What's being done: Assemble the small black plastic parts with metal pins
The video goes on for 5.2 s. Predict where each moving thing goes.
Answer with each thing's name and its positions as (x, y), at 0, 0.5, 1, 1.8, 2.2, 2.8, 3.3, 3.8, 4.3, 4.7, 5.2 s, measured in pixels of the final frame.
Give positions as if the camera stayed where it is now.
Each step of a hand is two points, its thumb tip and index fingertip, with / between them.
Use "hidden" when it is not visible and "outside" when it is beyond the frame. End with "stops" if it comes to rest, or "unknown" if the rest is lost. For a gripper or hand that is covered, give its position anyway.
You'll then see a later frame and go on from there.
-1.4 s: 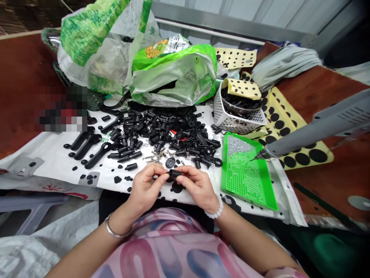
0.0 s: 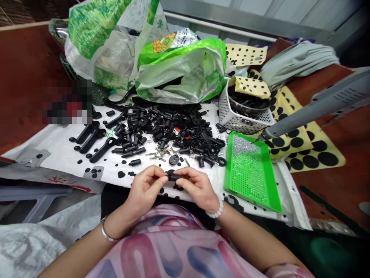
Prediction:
black plastic cylinder with pin: (173, 177) (172, 184) (166, 184) (167, 186) (167, 185) (135, 165) (125, 159) stops
black plastic cylinder: hidden hidden hidden hidden hidden hidden hidden hidden (224, 126) (210, 126) (225, 131)
left hand: (166, 177)/(164, 178) (162, 185)/(165, 188) (164, 182)/(159, 186) (164, 186)/(159, 190) (162, 183)/(159, 187) (125, 167)/(124, 169) (119, 159)/(116, 156) (115, 160)/(112, 155) (155, 155)/(155, 148) (160, 162)/(162, 156) (193, 147)/(192, 145)
right hand: (176, 180)/(174, 176) (176, 183)/(173, 182) (177, 189)/(167, 185) (177, 192)/(169, 189) (170, 190)/(169, 183) (159, 181)/(158, 167) (205, 145)/(202, 141) (208, 128)/(209, 129) (228, 125)/(226, 128) (212, 134)/(208, 132) (221, 133)/(219, 128)

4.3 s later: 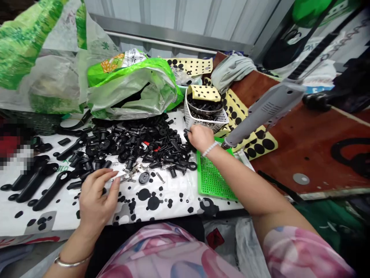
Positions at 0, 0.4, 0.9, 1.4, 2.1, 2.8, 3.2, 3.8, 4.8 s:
black plastic cylinder: (187, 133) (177, 135) (188, 138) (214, 182) (198, 180) (164, 201) (163, 198) (160, 198) (149, 205)
metal pin with black spring: hidden hidden hidden hidden (181, 150) (154, 203) (156, 200) (154, 200) hidden
left hand: (118, 180)/(116, 173) (125, 187)/(126, 180) (158, 162)/(158, 160) (189, 142)/(188, 142) (180, 156)/(181, 148) (161, 202)/(158, 184) (156, 196)/(151, 203) (156, 190)/(152, 207) (142, 206)/(139, 215)
right hand: (190, 132)/(190, 134) (180, 142)/(177, 141) (185, 141)/(183, 136) (212, 184)/(207, 176) (203, 186)/(196, 175) (166, 206)/(158, 195) (165, 203)/(160, 192) (169, 202)/(159, 194) (151, 206)/(147, 205)

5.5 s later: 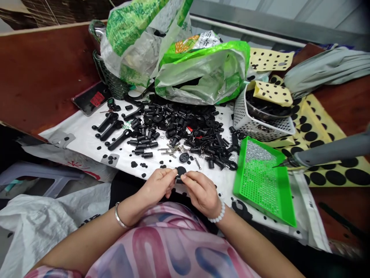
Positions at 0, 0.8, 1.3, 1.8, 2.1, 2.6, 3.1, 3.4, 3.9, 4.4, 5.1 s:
black plastic cylinder: (179, 178) (182, 176) (179, 183) (172, 177) (137, 152) (130, 147) stops
metal pin with black spring: hidden (177, 175) (157, 166) (138, 157) (127, 153) (125, 146) (125, 148) stops
metal pin with black spring: hidden hidden hidden hidden hidden hidden hidden hidden hidden (206, 135) (169, 170)
left hand: (180, 169)/(170, 184) (175, 171)/(170, 185) (175, 180)/(172, 188) (167, 171)/(164, 183) (124, 153)/(124, 163) (125, 146)/(121, 154) (126, 144)/(126, 149) (156, 144)/(151, 151) (229, 146)/(226, 145) (211, 131)/(204, 133) (165, 168)/(165, 167)
right hand: (189, 185)/(180, 177) (185, 180)/(180, 174) (181, 182)/(177, 183) (176, 175)/(171, 178) (181, 172)/(174, 171) (185, 169)/(178, 167) (231, 148)/(227, 144) (227, 146)/(225, 147) (246, 167)/(244, 164) (237, 170)/(235, 166) (200, 145)/(199, 142)

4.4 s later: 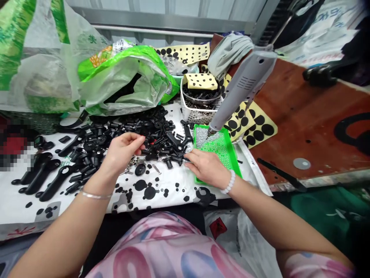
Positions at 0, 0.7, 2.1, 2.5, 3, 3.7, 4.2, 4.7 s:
metal pin with black spring: (145, 144) (119, 195) (117, 195) (116, 195) (114, 196) (107, 185) (115, 189) hidden
black plastic cylinder: hidden hidden hidden hidden hidden (118, 161) (120, 185) (116, 195)
left hand: (146, 139)/(144, 141) (112, 195)/(117, 191) (110, 193)/(115, 193) (108, 194)/(115, 194) (107, 194)/(114, 195) (98, 190)/(103, 186) (112, 188)/(114, 188) (108, 187)/(113, 202)
right hand: (187, 163)/(186, 159) (149, 152)/(150, 149) (129, 136)/(132, 135) (141, 128)/(142, 129) (111, 134)/(115, 134) (116, 157)/(118, 153) (121, 190)/(118, 179) (124, 196)/(110, 194)

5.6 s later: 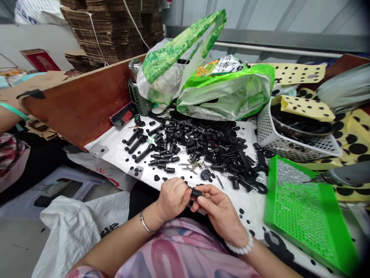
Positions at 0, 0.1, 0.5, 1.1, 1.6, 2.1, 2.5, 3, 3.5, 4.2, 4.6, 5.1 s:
black plastic cylinder: (197, 193) (196, 194) (193, 191) (195, 190) (193, 195) (196, 195) (193, 193) (195, 195) (179, 174) hidden hidden hidden
long black plastic handle: (145, 154) (145, 154) (145, 154) (145, 154) (145, 154) (145, 154) (145, 154) (145, 154) (145, 154) (147, 151) (143, 145) (140, 144)
left hand: (187, 190)/(186, 198) (186, 188)/(185, 199) (189, 182)/(185, 196) (188, 180)/(183, 195) (187, 188)/(185, 198) (187, 189)/(184, 201) (191, 184)/(184, 199) (187, 186)/(182, 199) (172, 169)/(169, 181) (146, 152)/(143, 150) (142, 148)/(139, 148) (146, 152)/(143, 150)
right hand: (198, 197)/(196, 191) (197, 200)/(197, 192) (202, 197)/(194, 190) (199, 195)/(195, 188) (198, 192)/(194, 192) (198, 200)/(198, 193) (203, 203)/(194, 197) (195, 200)/(193, 193) (197, 196)/(196, 179) (210, 198)/(205, 190) (205, 197)/(198, 190) (244, 159)/(240, 156)

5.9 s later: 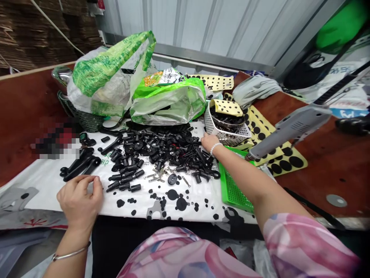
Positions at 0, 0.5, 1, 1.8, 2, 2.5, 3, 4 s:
black plastic cylinder: hidden (206, 162) (193, 208) (209, 192) (206, 184) (181, 195) (185, 191) (186, 202)
metal pin with black spring: hidden hidden hidden (199, 168) (190, 180) (185, 185) (180, 191) hidden
left hand: (98, 180)/(95, 179) (117, 171)/(114, 167) (196, 154)/(194, 154) (202, 164)/(196, 164) (193, 179)/(189, 172) (180, 186)/(178, 177) (178, 187)/(175, 196) (176, 200)/(177, 209)
right hand: (201, 144)/(202, 139) (203, 165)/(202, 160) (195, 214)/(190, 206) (211, 196)/(206, 188) (208, 189)/(205, 180) (185, 197)/(178, 191) (190, 194)/(184, 187) (187, 207)/(184, 199)

